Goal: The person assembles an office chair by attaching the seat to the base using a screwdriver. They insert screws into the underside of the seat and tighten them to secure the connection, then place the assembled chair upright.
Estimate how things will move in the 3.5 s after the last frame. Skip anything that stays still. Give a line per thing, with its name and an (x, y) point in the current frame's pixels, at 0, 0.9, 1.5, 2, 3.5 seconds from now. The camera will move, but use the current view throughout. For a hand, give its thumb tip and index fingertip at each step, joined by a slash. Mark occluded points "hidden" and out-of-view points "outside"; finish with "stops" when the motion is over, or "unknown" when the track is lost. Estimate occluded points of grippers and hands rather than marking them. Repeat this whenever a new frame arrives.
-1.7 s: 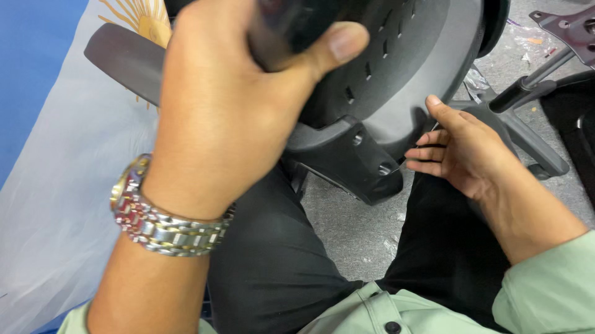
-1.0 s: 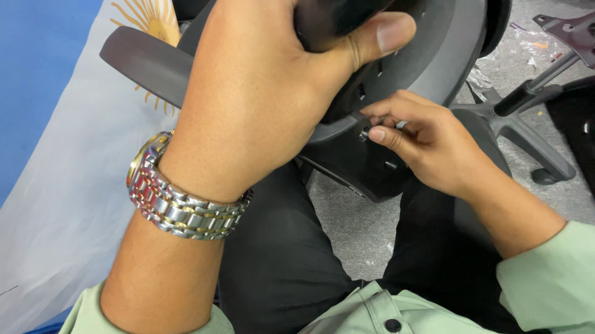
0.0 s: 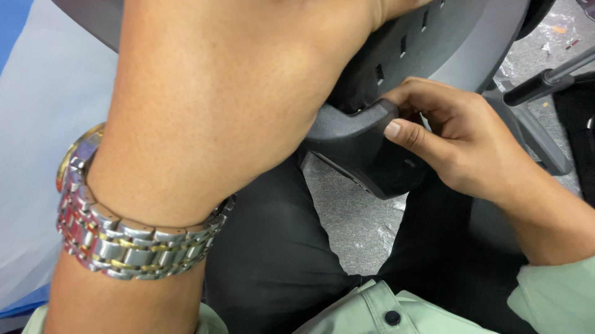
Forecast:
black perforated chair backrest: (395, 42) (399, 34) (383, 32) (402, 37) (358, 50)
left hand: (366, 59)/(369, 32) (300, 68)/(315, 46) (288, 84)/(307, 58) (283, 80)/(301, 53) (230, 82)/(239, 42)
right hand: (388, 130)/(383, 119) (389, 126)/(377, 98) (384, 129)/(370, 96) (394, 125)/(377, 96) (380, 128)/(366, 97)

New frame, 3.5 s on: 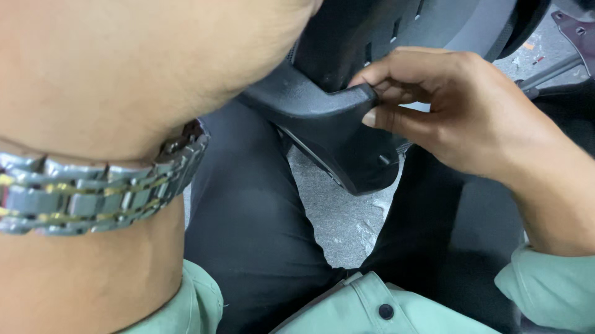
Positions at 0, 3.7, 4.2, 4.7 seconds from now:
black perforated chair backrest: (358, 32) outside outside outside
left hand: (219, 44)/(234, 2) outside outside outside

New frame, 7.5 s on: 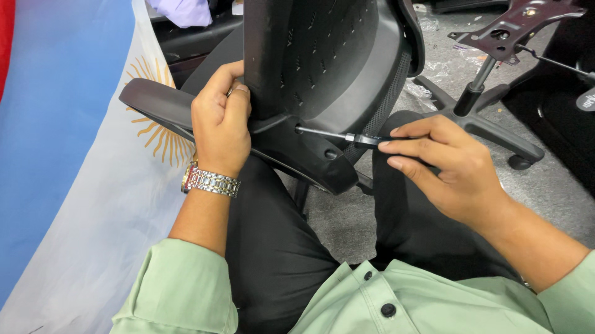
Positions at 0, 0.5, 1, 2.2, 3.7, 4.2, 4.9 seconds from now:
black-handled screwdriver: (370, 141) (378, 149) (365, 150) (364, 157) (360, 152) (366, 147) (367, 152)
black perforated chair backrest: (307, 46) (308, 48) (304, 44) (300, 55) (295, 49) (298, 56) (298, 51)
right hand: (396, 160)/(388, 144) (407, 171)/(411, 143) (379, 169)/(375, 137) (394, 162)/(384, 164) (390, 163)/(390, 150) (396, 155)/(397, 138) (401, 146)/(394, 146)

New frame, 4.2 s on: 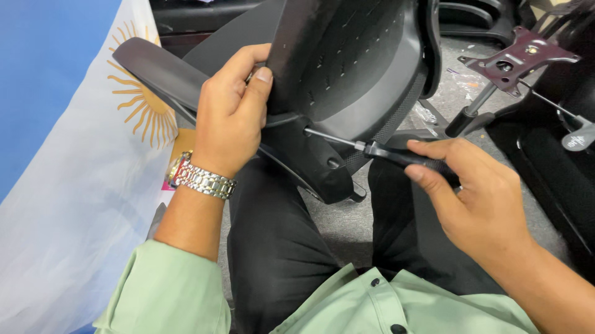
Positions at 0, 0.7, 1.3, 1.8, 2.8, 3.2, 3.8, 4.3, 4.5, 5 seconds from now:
black-handled screwdriver: (383, 153) (375, 158) (377, 160) (377, 160) (377, 157) (372, 158) (371, 163) (370, 165) (373, 160) (370, 166)
right hand: (413, 165)/(416, 148) (412, 157)/(403, 156) (420, 152)/(403, 155) (420, 154)/(391, 165) (407, 168)/(401, 156) (394, 189)/(398, 160) (392, 190)/(394, 166) (397, 176)/(396, 166) (395, 183)/(401, 165) (392, 197)/(402, 171)

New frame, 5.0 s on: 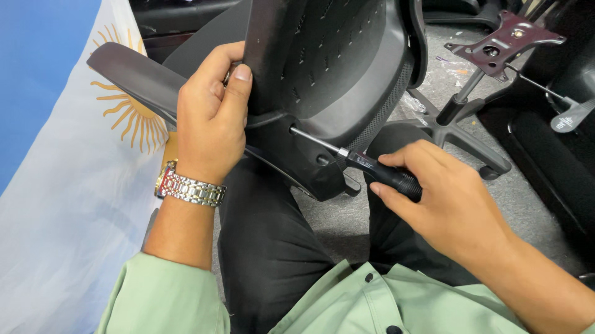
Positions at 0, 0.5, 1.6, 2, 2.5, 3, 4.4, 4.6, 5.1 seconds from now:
black-handled screwdriver: (361, 162) (363, 162) (361, 160) (361, 152) (357, 162) (361, 159) (352, 163) (352, 163) (346, 166)
black perforated chair backrest: (311, 45) (314, 46) (310, 40) (306, 43) (300, 52) (296, 58) (288, 58) (288, 59) (286, 63)
handful of metal screws: hidden hidden hidden (221, 75) (218, 74) (214, 72) (206, 76) (208, 73) (246, 116)
left hand: (247, 67)/(260, 50) (248, 68)/(262, 51) (243, 66)/(257, 49) (242, 66)/(257, 49) (239, 62)/(253, 46) (235, 58)/(250, 50) (229, 61)/(242, 47) (228, 60)/(241, 45) (223, 57)/(229, 54)
right hand: (384, 192)/(393, 165) (386, 176)/(385, 159) (391, 158)/(378, 164) (383, 151)/(381, 148) (375, 172)/(377, 166) (379, 184)/(372, 161) (366, 154)/(363, 172) (367, 152)/(362, 171) (354, 149)/(342, 175)

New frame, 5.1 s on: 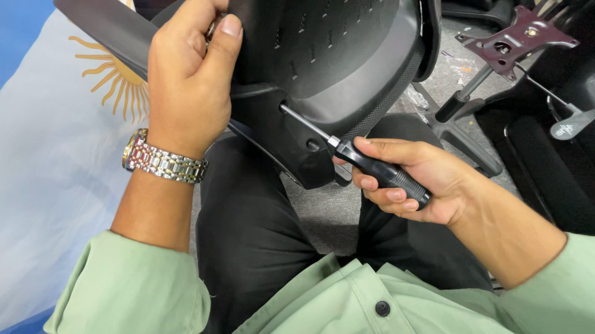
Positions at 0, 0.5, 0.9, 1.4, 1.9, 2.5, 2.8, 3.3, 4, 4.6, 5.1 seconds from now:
black-handled screwdriver: (353, 155) (388, 150) (357, 143) (368, 119) (359, 139) (374, 188) (377, 188) (378, 182) (370, 190) (375, 180) (373, 183)
metal screw: hidden hidden (313, 155) (326, 131) (325, 148) (301, 129) (302, 126) (303, 108) (308, 141) (309, 138) hidden
handful of metal screws: (253, 89) (284, 132) (304, 161) (275, 154) hidden hidden hidden hidden hidden hidden hidden
left hand: (234, 19)/(241, 17) (189, 13)/outside (327, 164)/(313, 122) (312, 142)/(299, 129) (311, 135)/(325, 148) (287, 124)/(307, 125) (288, 119)/(307, 124) (298, 109)/(317, 116) (309, 146)/(325, 156) (285, 144)/(270, 160) (311, 138)/(300, 145)
right hand: (364, 138)/(348, 164) (382, 165)/(378, 160) (336, 156)/(327, 151) (335, 134)/(332, 132) (330, 156)/(329, 137) (379, 205)/(356, 159) (384, 193)/(350, 166) (385, 186)/(364, 160) (371, 191)/(364, 181) (372, 185)/(371, 173) (376, 186)/(373, 178)

